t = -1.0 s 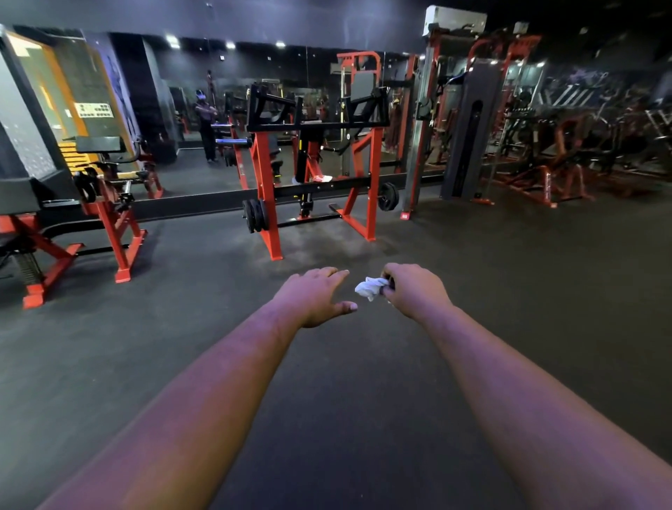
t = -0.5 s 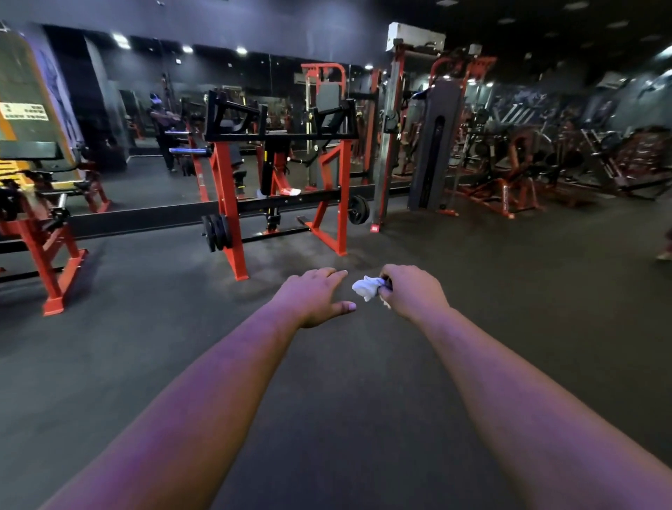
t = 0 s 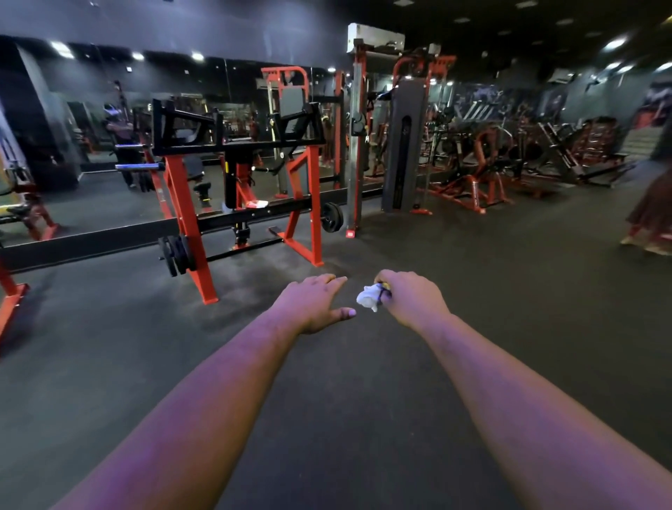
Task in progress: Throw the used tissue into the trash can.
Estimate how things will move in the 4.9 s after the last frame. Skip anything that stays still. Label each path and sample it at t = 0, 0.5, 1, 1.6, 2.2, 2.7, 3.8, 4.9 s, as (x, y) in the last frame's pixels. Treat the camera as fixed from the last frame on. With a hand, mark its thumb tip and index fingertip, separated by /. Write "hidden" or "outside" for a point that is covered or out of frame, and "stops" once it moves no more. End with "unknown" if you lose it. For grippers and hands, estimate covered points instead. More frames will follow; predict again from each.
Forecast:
crumpled white tissue: (370, 297) (428, 251) (432, 226) (446, 205) (463, 193) (451, 179) (478, 171) (500, 159)
left hand: (356, 310)/(343, 272) (419, 259)/(406, 237) (423, 230)/(417, 214) (438, 206)/(434, 194) (455, 193)/(451, 183) (443, 180)/(441, 171) (470, 170)/(469, 164) (494, 157)/(494, 152)
right hand: (389, 291)/(381, 286) (445, 247)/(439, 247) (444, 222)/(441, 223) (456, 202)/(455, 203) (472, 190)/(470, 191) (458, 177)/(457, 178) (484, 169)/(483, 170) (505, 158)/(505, 158)

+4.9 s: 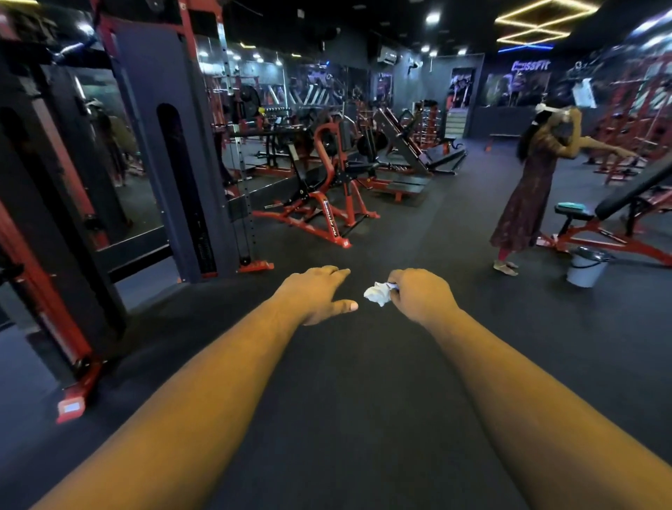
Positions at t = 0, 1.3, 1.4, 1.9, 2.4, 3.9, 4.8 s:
crumpled white tissue: (378, 293) (418, 201) (427, 199) (465, 196) (514, 195) (584, 196) (600, 203)
left hand: (355, 303)/(347, 264) (408, 198)/(406, 186) (417, 196)/(415, 185) (454, 192)/(455, 184) (503, 188)/(505, 182) (577, 187)/(579, 187) (592, 194)/(594, 196)
right hand: (396, 287)/(395, 288) (427, 200)/(430, 199) (436, 198)/(437, 198) (468, 196)/(473, 196) (521, 193)/(522, 195) (589, 195)/(589, 197) (604, 202)/(603, 204)

